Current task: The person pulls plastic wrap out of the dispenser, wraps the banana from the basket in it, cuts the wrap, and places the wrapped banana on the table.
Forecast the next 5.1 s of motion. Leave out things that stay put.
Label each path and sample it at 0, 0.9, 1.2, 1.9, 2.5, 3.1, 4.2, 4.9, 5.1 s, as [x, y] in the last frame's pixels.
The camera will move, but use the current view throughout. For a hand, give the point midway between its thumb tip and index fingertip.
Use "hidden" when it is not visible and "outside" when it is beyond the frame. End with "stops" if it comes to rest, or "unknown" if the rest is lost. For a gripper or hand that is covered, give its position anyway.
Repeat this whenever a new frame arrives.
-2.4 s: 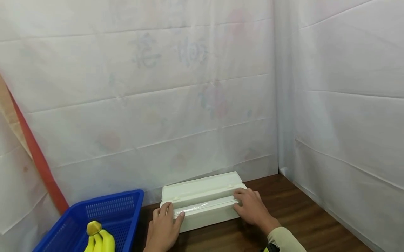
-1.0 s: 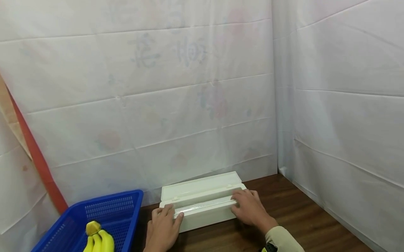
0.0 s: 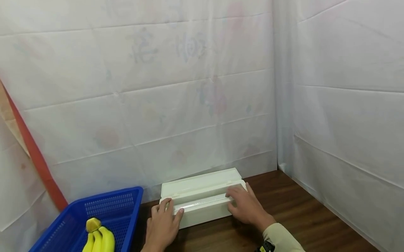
left hand: [171, 206] [172, 206] [172, 206] [171, 204] [171, 204] [170, 203] [175, 207] [193, 209] [192, 208]
right hand: [223, 201] [221, 198] [212, 201] [210, 199] [202, 204] [202, 197] stops

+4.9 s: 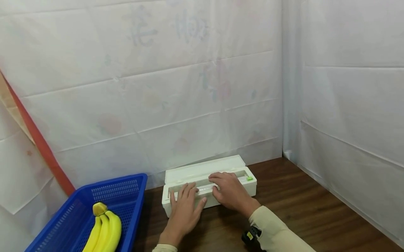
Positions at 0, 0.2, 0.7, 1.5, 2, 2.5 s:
left hand: [197, 196] [196, 195] [196, 193] [194, 193] [191, 194] [177, 192]
right hand: [205, 184] [206, 184] [215, 184] [226, 175] stops

